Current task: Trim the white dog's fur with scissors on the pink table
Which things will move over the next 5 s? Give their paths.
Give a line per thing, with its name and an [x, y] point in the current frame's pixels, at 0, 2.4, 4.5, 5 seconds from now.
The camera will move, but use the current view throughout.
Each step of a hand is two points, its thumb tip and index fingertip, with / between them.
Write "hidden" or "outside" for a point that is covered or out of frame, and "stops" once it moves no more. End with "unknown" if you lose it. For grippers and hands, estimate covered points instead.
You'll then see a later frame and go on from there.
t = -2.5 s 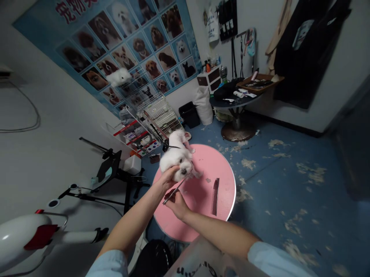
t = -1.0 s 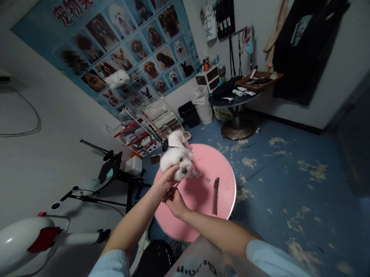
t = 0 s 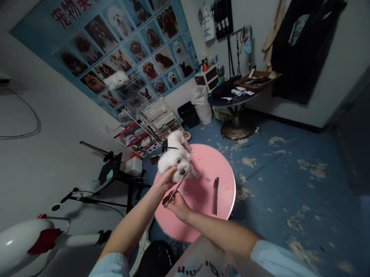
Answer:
silver grooming scissors: [175, 191] [174, 188] [190, 195] [214, 186]
long metal grooming comb: [216, 195] [216, 195] [203, 220] [201, 206]
right hand: [161, 205]/[169, 197] [162, 200]/[169, 194] [196, 198]/[194, 197] [212, 189]/[221, 195]

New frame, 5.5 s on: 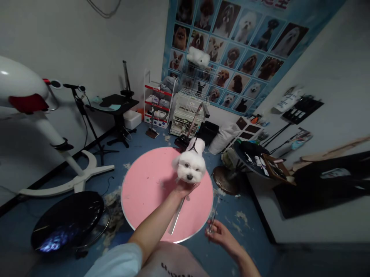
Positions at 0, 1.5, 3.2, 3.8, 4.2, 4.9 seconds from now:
silver grooming scissors: [213, 221] [188, 198] [186, 199] [188, 232] [196, 207] [189, 190]
right hand: [207, 233]/[205, 229] [191, 213]/[187, 206] [186, 215]/[184, 208] [185, 235]/[189, 231] [198, 229]/[198, 219] [192, 202]/[190, 198]

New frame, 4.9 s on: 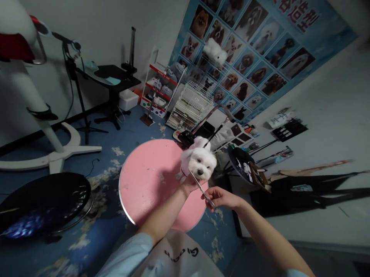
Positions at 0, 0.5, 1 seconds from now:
left hand: [195, 166]/[199, 163] [197, 168]/[202, 165] [198, 168]/[206, 167]

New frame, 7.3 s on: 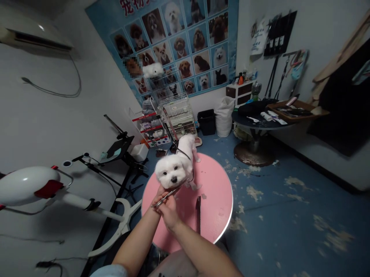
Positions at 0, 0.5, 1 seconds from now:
silver grooming scissors: [165, 198] [166, 197] [172, 204]
right hand: [156, 200]/[163, 196] [156, 201]/[163, 196] [165, 209]/[169, 203]

